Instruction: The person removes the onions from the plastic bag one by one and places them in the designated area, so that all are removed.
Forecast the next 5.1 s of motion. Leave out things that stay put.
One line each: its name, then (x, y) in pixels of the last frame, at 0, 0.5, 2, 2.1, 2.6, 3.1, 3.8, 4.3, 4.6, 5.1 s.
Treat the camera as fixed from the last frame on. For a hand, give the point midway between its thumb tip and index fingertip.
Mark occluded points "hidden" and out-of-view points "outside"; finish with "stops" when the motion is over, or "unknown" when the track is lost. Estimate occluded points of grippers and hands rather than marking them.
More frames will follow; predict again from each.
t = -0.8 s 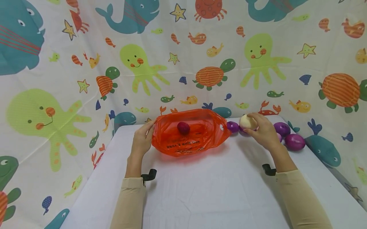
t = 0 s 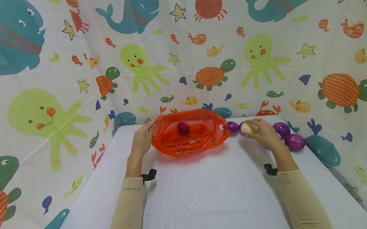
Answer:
white onion: (249, 129) (250, 132) (251, 138) (251, 138) (252, 138) stops
right hand: (243, 129) (244, 131) (245, 137) (245, 137) (247, 137) (245, 135) (237, 123) (222, 122) (216, 121) (210, 120)

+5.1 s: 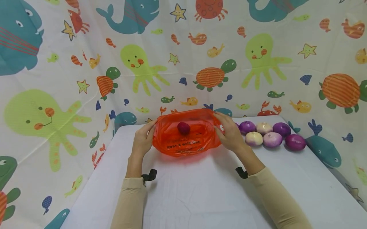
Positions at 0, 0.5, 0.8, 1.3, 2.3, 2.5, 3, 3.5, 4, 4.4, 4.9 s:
right hand: (210, 120) (198, 126) (190, 131) (186, 131) (181, 131) (181, 130) (180, 130) (179, 132) stops

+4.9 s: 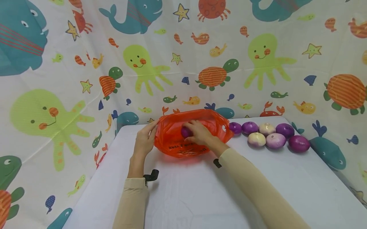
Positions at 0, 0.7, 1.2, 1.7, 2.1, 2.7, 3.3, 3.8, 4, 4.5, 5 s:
purple onion: (188, 132) (198, 132) (201, 130) (207, 128) (214, 124) (226, 121) (235, 118) (239, 119) (241, 121) (242, 127) (241, 132)
right hand: (180, 133) (190, 133) (193, 133) (200, 130) (206, 126) (220, 122) (228, 119) (232, 120) (235, 121) (236, 127) (235, 132)

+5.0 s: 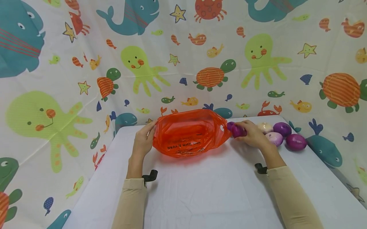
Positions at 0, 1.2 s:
right hand: (233, 131) (229, 138)

